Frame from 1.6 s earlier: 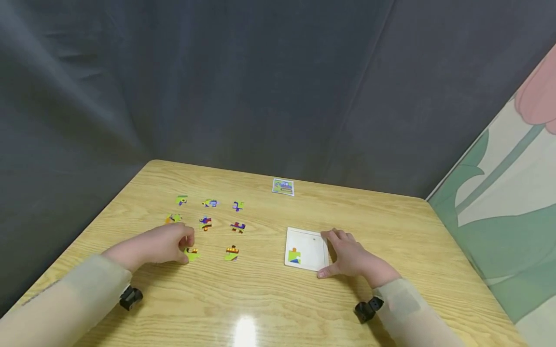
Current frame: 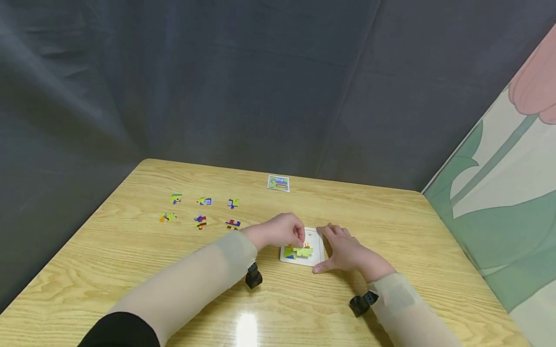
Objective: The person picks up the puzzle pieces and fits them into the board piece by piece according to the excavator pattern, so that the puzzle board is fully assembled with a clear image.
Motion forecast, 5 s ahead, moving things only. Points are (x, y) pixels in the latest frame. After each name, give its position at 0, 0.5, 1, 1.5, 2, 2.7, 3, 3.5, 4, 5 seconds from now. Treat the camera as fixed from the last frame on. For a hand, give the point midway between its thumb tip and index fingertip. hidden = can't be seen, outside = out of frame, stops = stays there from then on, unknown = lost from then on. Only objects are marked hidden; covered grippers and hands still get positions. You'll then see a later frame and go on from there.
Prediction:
green puzzle piece with orange track: hidden hidden hidden hidden hidden (227, 249) (227, 251) (274, 252) (315, 253) (314, 256)
left hand: (308, 245) (309, 248) (307, 248) (306, 249) (287, 240) (233, 250) (234, 251) (281, 243) (323, 245) (320, 252)

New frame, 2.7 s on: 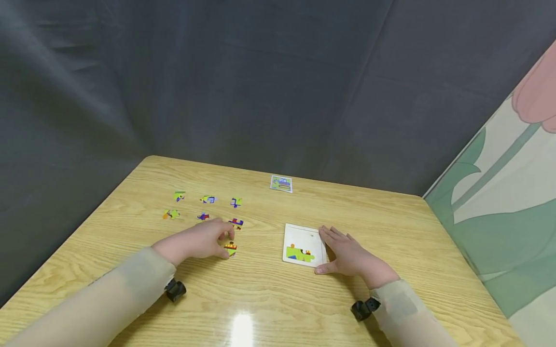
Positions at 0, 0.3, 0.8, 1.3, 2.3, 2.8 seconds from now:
green puzzle piece with orange track: (230, 248) (230, 249) (277, 252) (318, 254) (316, 257) (317, 258)
left hand: (236, 249) (237, 250) (285, 243) (326, 246) (323, 253) (323, 254)

